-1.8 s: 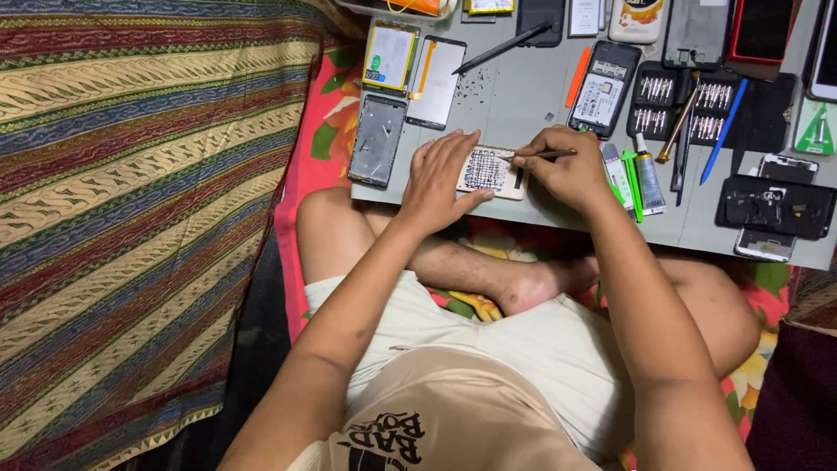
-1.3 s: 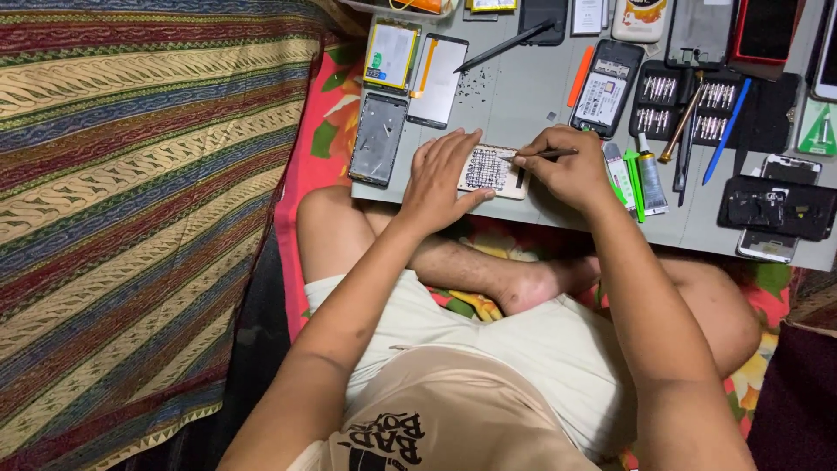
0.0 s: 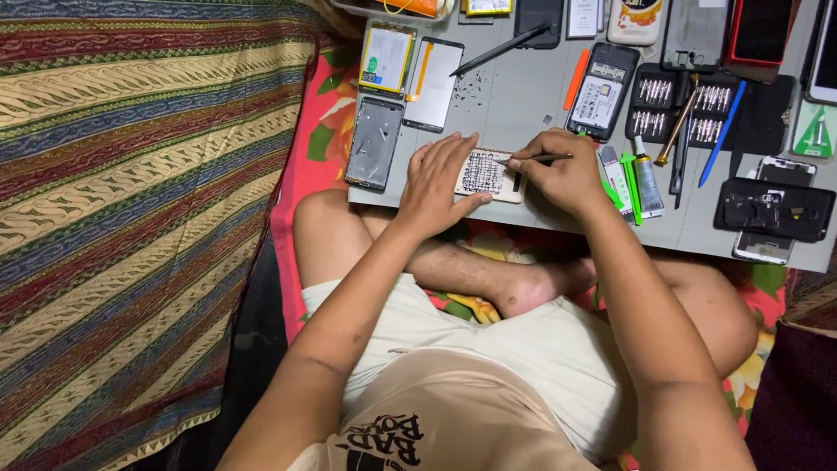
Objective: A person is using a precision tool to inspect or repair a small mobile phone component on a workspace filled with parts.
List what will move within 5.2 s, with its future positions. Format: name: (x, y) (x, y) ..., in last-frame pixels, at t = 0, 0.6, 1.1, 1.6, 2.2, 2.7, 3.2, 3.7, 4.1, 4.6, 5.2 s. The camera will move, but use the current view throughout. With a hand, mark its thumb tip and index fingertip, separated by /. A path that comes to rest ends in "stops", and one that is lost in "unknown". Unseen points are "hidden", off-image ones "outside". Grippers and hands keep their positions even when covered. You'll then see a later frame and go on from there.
left hand: (493, 196)/(476, 136) (493, 196)/(476, 136) (493, 195)/(476, 136) (493, 196)/(475, 137) (491, 197)/(475, 136) (491, 196)/(475, 136) (491, 195)/(475, 135) (492, 195)/(480, 137) (491, 196)/(486, 150) (494, 192)/(490, 154) (488, 153)/(487, 154)

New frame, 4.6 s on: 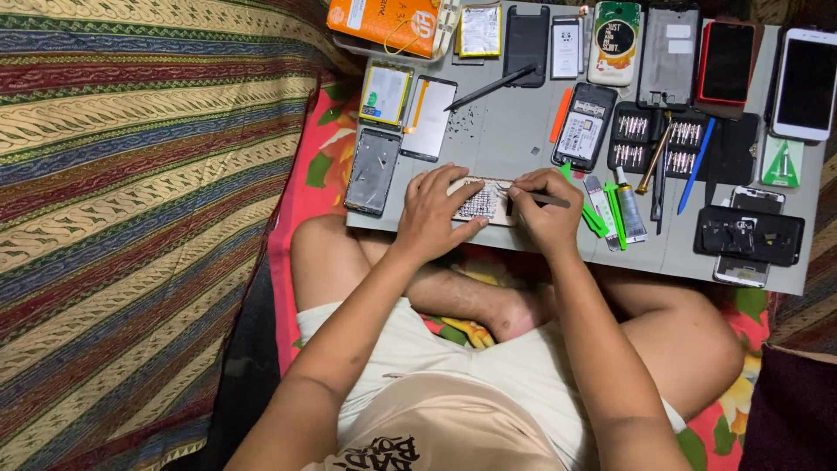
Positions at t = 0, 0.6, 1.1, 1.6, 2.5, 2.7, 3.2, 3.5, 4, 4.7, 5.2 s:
black precision knife tool: (536, 196) (532, 197) (523, 203) (516, 205) (515, 208) (514, 208) (509, 207) (504, 212) (501, 205) stops
left hand: (487, 218)/(482, 183) (481, 182)/(480, 183) (481, 184)/(479, 185) (486, 182)/(485, 183) (467, 173)/(466, 180) (474, 174)/(474, 179) (470, 173)/(470, 169) (468, 171)/(470, 165) stops
right hand: (512, 188)/(521, 191) (516, 182)/(522, 190) (505, 187)/(513, 195) (499, 193)/(507, 199) (497, 192)/(504, 199) (495, 193)/(500, 198) (495, 191)/(496, 198) (489, 194)/(491, 202) (490, 195)/(493, 202) stops

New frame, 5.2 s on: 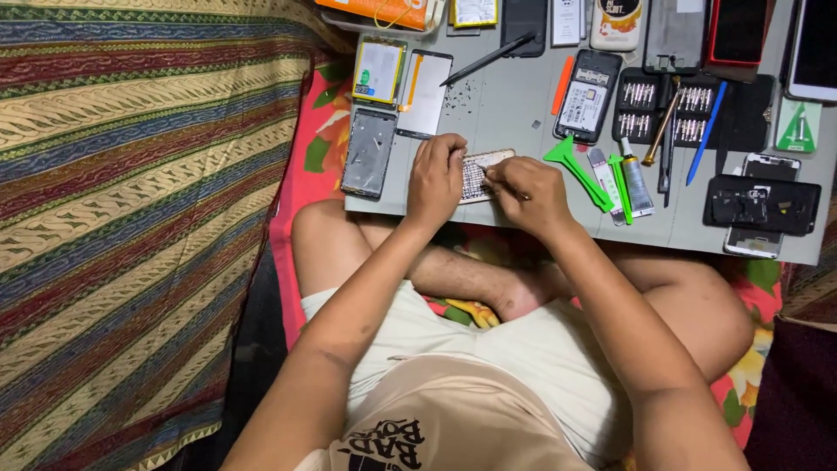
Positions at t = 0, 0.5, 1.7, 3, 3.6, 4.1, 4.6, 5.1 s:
black precision knife tool: (504, 182) (507, 179) (502, 181) (522, 175) stops
left hand: (459, 149)/(464, 145) (458, 150)/(464, 145) (454, 151)/(462, 147) (474, 163)/(475, 161) (473, 157)/(468, 157) (470, 164)/(475, 161) (468, 152)/(468, 158) (461, 155)/(464, 155)
right hand: (494, 177)/(496, 182) (494, 174)/(496, 179) (494, 177)/(494, 180) (502, 163)/(509, 165) stops

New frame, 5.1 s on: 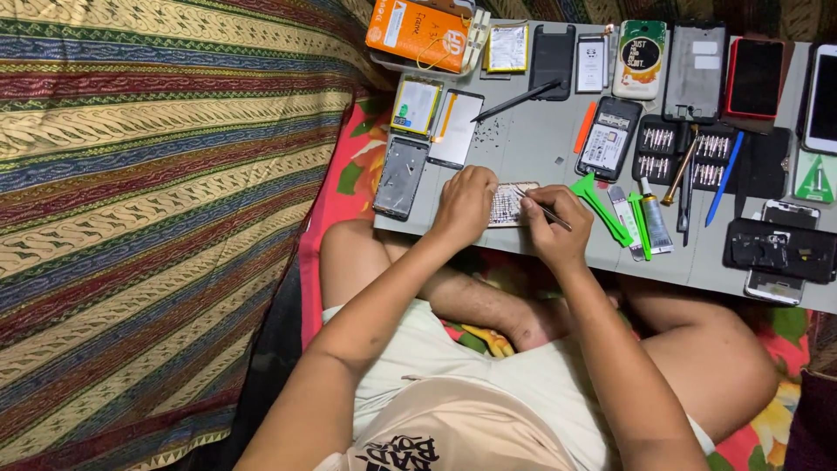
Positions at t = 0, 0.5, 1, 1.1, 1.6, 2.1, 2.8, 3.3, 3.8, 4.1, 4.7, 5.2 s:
left hand: (489, 185)/(492, 186) (494, 133)/(490, 123) (496, 129)/(492, 119) (498, 160)/(501, 152) (495, 213)/(497, 189) stops

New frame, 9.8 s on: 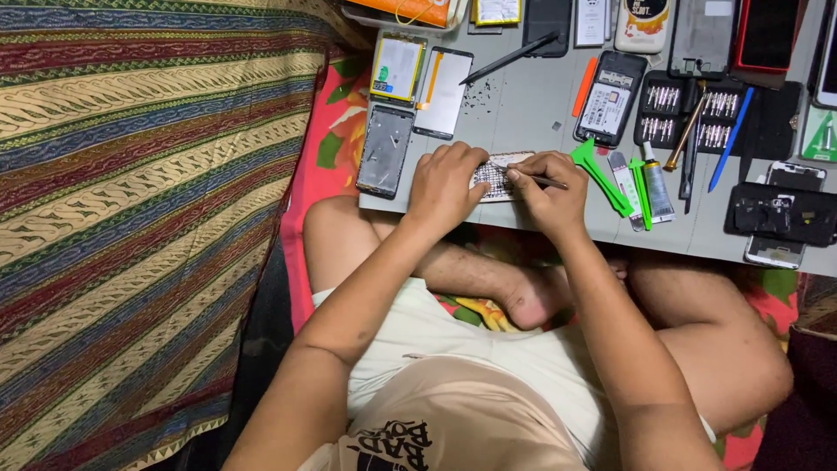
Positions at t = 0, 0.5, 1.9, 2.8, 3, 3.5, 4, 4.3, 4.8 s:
left hand: (481, 184)/(484, 158) (489, 163)/(490, 160) (487, 145)/(483, 149) stops

